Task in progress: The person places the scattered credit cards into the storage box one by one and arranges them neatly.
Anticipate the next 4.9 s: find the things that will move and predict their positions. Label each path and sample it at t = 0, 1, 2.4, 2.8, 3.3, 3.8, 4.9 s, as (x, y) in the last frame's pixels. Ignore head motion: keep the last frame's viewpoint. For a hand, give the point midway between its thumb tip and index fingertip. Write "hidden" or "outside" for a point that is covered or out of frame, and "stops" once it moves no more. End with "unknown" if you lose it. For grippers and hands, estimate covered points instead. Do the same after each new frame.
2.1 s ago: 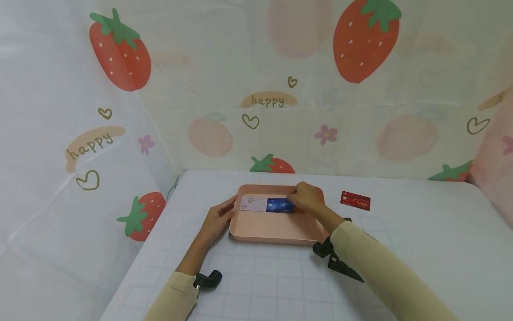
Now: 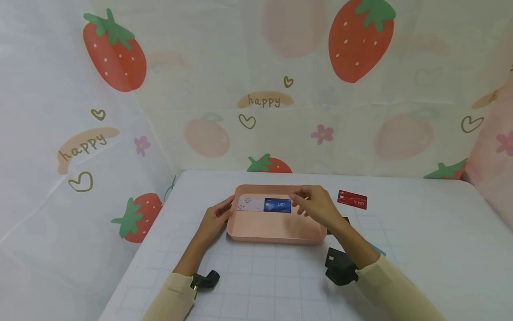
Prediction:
light blue VIP card: (379, 251) (379, 251) (379, 251) (379, 251) (365, 248) stops
right hand: (285, 194) (315, 199) (345, 224) (354, 234) (361, 245) (361, 248) (363, 242)

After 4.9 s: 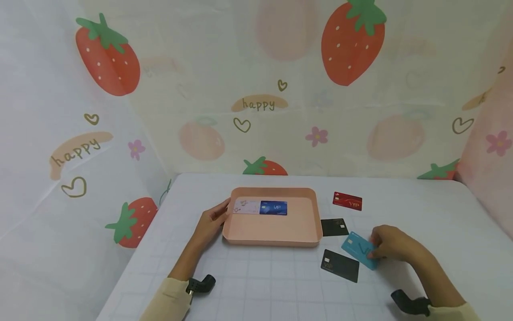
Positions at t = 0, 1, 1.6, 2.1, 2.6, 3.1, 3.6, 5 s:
light blue VIP card: (362, 250) (365, 244) (366, 237) (363, 234) (358, 233) (348, 228) (339, 218) (312, 206)
right hand: (358, 244) (358, 233) (358, 225) (356, 222) (350, 220) (341, 216) (332, 207) (307, 195)

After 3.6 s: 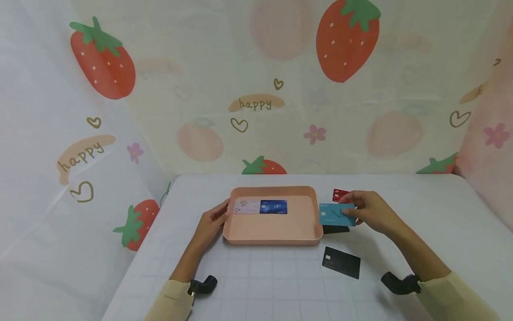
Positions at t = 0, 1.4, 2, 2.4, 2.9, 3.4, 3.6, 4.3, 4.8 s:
light blue VIP card: (337, 215) (310, 203) (296, 202) (293, 202) (289, 201) (289, 203) stops
right hand: (331, 204) (307, 193) (294, 191) (291, 192) (287, 192) (286, 194) (286, 194) (287, 196) (290, 198)

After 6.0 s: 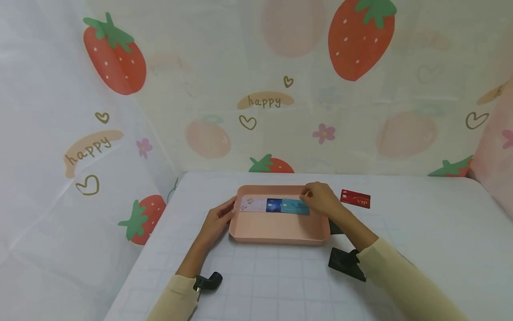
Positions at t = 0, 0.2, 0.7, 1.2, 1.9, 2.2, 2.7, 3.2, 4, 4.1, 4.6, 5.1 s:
right hand: (294, 194) (295, 194) (308, 194) (321, 203) (328, 232) (327, 242) (327, 255) (333, 261) (336, 260) stops

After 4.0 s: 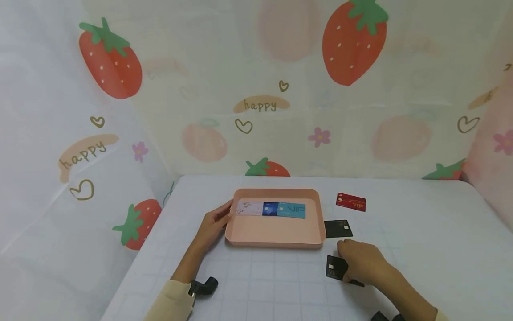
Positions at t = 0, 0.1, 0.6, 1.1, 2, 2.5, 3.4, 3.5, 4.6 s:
black credit card: (341, 269) (341, 269) (342, 268) (342, 269) (345, 272) (343, 274) (324, 271) (321, 269) (312, 238)
right hand: (332, 263) (333, 263) (334, 261) (334, 264) (335, 260) (333, 262) (317, 261) (315, 260) (305, 229)

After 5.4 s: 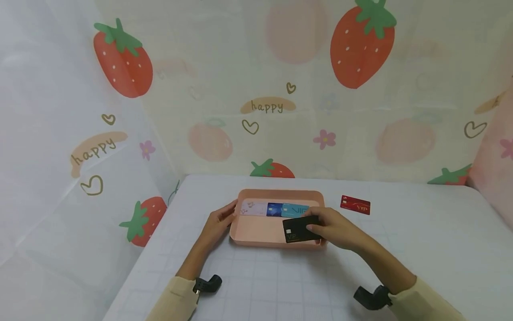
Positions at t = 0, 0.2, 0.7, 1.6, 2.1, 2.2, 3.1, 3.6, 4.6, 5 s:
black credit card: (301, 229) (295, 226) (284, 225) (269, 222) (262, 223) (260, 223) (253, 223) stops
right hand: (296, 220) (292, 218) (281, 216) (268, 212) (266, 214) (264, 215) (259, 220) (258, 220) (262, 220) (262, 219)

